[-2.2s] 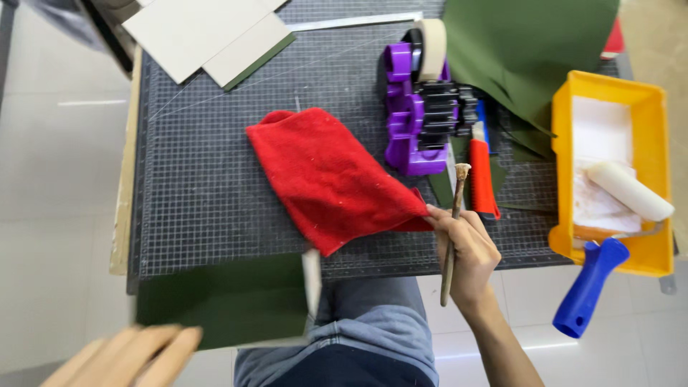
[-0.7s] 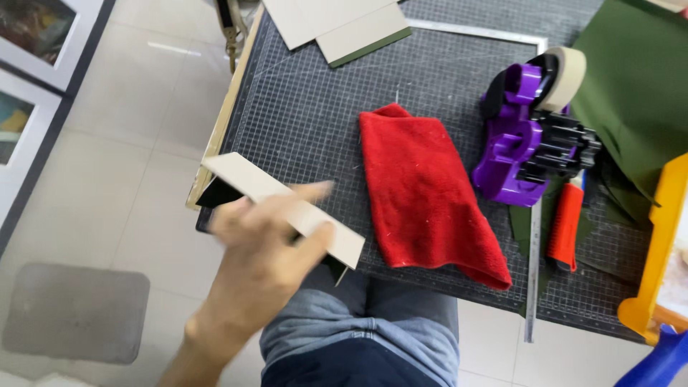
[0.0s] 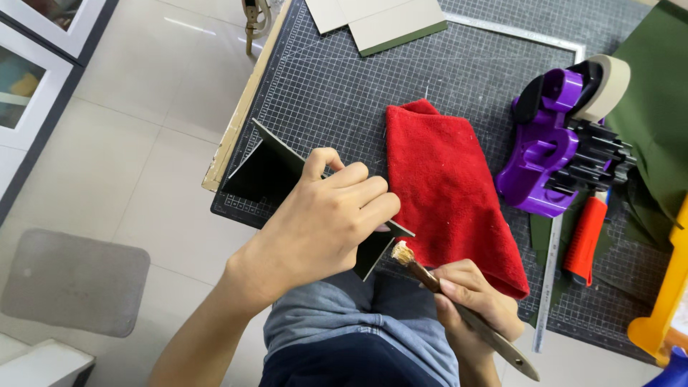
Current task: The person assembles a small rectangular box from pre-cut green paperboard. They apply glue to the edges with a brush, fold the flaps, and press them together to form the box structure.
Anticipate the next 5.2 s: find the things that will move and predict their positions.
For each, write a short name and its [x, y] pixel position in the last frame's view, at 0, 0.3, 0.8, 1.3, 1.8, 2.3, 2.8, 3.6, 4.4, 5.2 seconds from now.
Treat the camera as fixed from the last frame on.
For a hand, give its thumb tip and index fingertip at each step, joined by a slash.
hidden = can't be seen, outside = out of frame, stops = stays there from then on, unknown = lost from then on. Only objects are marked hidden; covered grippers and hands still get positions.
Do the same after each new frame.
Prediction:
green and grey paperboard box: [312, 196] [308, 198] [307, 201] [308, 202] [310, 199] [319, 234] [323, 236] [392, 168] [367, 161] [354, 219]
wooden glue brush: [462, 309] [449, 315] [442, 324] [419, 338] [498, 348] [448, 229] [450, 225] [481, 275] outside [686, 343]
left hand: [377, 219]/[380, 219] [366, 219]/[376, 225] [360, 219]/[375, 226] [370, 220]/[373, 226] [365, 213]/[377, 217] [381, 196]/[382, 195] [404, 193]/[390, 197] [391, 218]/[412, 220] [326, 195]/[385, 178] [365, 253]/[372, 255]
right hand: [432, 292]/[444, 281] [418, 293]/[427, 286] [422, 302]/[432, 304] [398, 322]/[410, 315] [471, 297]/[490, 298] [392, 206]/[440, 194] [408, 195]/[444, 189] [466, 268]/[468, 265] outside [630, 133]/[592, 148]

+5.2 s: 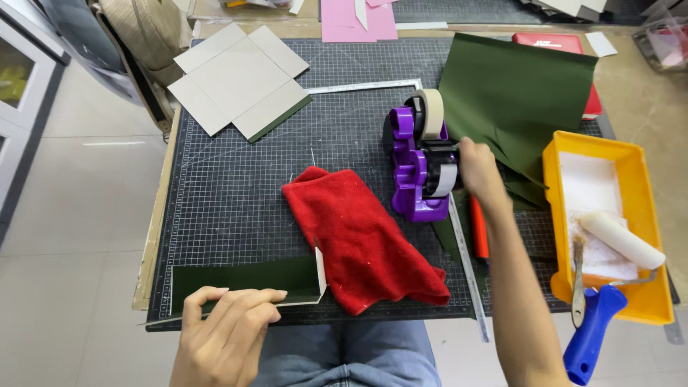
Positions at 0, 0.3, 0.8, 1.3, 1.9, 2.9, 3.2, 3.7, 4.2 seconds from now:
green and grey paperboard box: [245, 288] [246, 284] [262, 304] [295, 295] [298, 291] [305, 287] stops
red cloth: [360, 242] [360, 242] [336, 173] [340, 155] stops
piece of masking tape: hidden hidden [450, 161] [451, 168] [364, 218] stops
left hand: [267, 313]/[267, 313] [262, 307]/[266, 314] [286, 342]/[278, 351] [337, 326]/[330, 333] [355, 301]/[370, 280] [364, 273]/[372, 262] [367, 273]/[370, 262] stops
right hand: [466, 138]/[453, 155] [470, 115]/[478, 131] [360, 167]/[359, 145] [455, 160]/[461, 165] [375, 244]/[366, 228] [364, 242]/[362, 228] stops

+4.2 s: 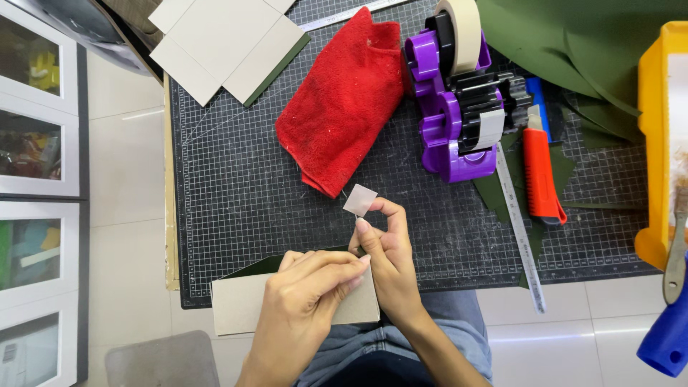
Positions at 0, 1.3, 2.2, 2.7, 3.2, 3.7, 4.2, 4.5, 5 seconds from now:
wooden glue brush: [676, 243] [676, 243] [676, 243] outside [668, 266] [450, 288] [459, 288] [459, 312] [449, 288]
piece of masking tape: [359, 200] [449, 305] [615, 246] [561, 245] [517, 245] [480, 245] [484, 248] [481, 264] [485, 237]
left hand: [360, 281]/[364, 262] [361, 282]/[367, 265] [362, 325]/[352, 282] [365, 321]/[357, 279] [366, 322]/[356, 280] [365, 323]/[356, 281] [366, 322]/[357, 283] [365, 321]/[357, 281] [357, 318]/[359, 281]
right hand: [361, 226]/[364, 206] [371, 316]/[430, 305] [531, 283]/[611, 259] [671, 271]/[678, 223] [655, 304]/outside [471, 294]/[483, 253] [472, 283]/[474, 253] [478, 299]/[473, 267] [477, 300]/[477, 249]

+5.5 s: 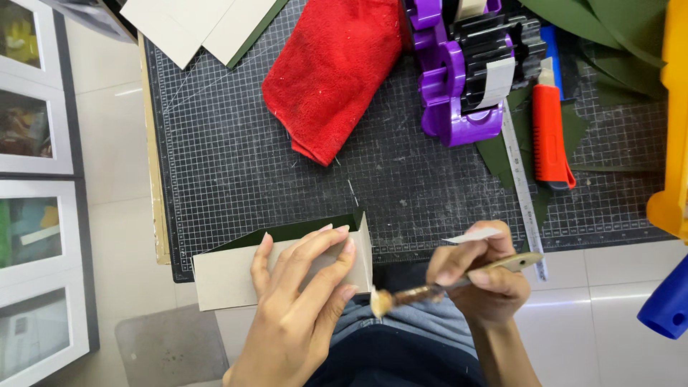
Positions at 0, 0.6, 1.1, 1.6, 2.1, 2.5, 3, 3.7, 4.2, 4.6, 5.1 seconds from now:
green and grey paperboard box: [282, 266] [281, 269] [282, 271] [274, 274] [266, 260] [268, 254] [271, 253] stops
wooden glue brush: [457, 282] [456, 281] [462, 283] [531, 223] [601, 225] [669, 228] stops
piece of masking tape: [473, 235] [477, 239] [472, 244] [595, 174] [478, 217] [402, 244] [381, 272] [373, 266] [365, 262] [364, 259] [364, 255]
left hand: [350, 289]/[351, 254] [350, 289]/[350, 253] [352, 291]/[350, 254] [342, 293]/[343, 256] [344, 290]/[341, 249] [346, 289]/[336, 242] [351, 272]/[333, 252] [356, 276]/[334, 267] [351, 271]/[338, 273] [350, 274]/[338, 271] [359, 280]/[331, 264]
right hand: [480, 272]/[469, 224] [479, 271]/[469, 239] [480, 265]/[468, 238] [572, 223]/[580, 192] unknown

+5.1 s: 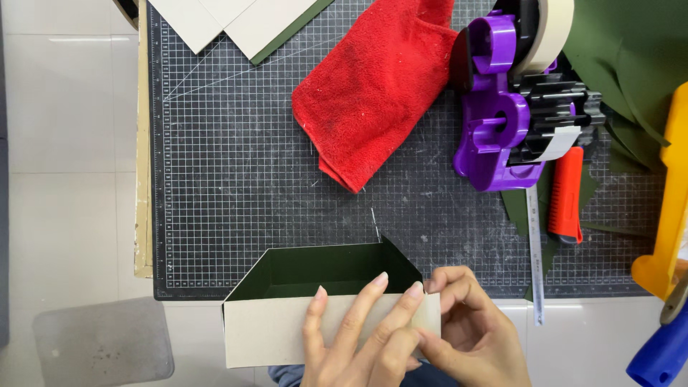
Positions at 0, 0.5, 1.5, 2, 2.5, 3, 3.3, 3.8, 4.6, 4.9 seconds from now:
green and grey paperboard box: [325, 304] [326, 308] [335, 318] [334, 322] [336, 327] [337, 332] [337, 328] [352, 309] [326, 268] [346, 311]
piece of masking tape: [426, 316] [423, 317] [411, 308] [406, 313] [405, 314] [402, 313] [400, 307] [400, 299] [236, 255] [263, 317]
left hand: [422, 345]/[402, 332] [418, 347]/[405, 311] [414, 315]/[423, 271] [412, 316]/[421, 271] [411, 317]/[418, 273] [404, 318]/[424, 268] [399, 318]/[424, 271] [331, 316]/[337, 258] [321, 283]/[306, 255] [422, 379]/[431, 327]
right hand: [419, 334]/[437, 311] [416, 292]/[428, 300] [431, 299]/[415, 313] [428, 298]/[415, 307] [423, 278]/[410, 300] [424, 298]/[410, 304] [421, 311]/[413, 310] [484, 282]/[484, 271] [526, 325]/[556, 284] [407, 354]/[439, 272]

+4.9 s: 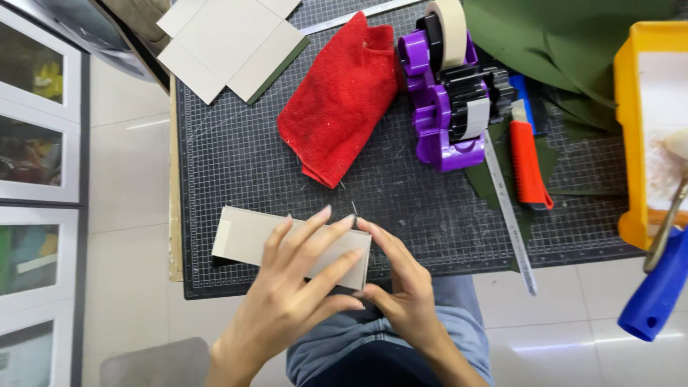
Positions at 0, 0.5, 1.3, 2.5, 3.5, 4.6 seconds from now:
green and grey paperboard box: [292, 249] [298, 251] [298, 250] [291, 246] [307, 246] [307, 247]
wooden glue brush: [667, 224] [667, 224] [667, 224] [667, 224] [487, 275] [465, 304]
piece of masking tape: [222, 238] [230, 241] [232, 242] [224, 246] [240, 242] [240, 243]
left hand: [355, 301]/[348, 249] [360, 301]/[357, 252] [358, 302]/[359, 253] [359, 293]/[354, 257] [358, 289]/[355, 261] [353, 286]/[355, 260]
right hand: [353, 293]/[372, 224] [356, 297]/[370, 242] [355, 296]/[369, 243] [553, 229]/[585, 211] [512, 310]/[495, 298] [480, 322]/[461, 312]

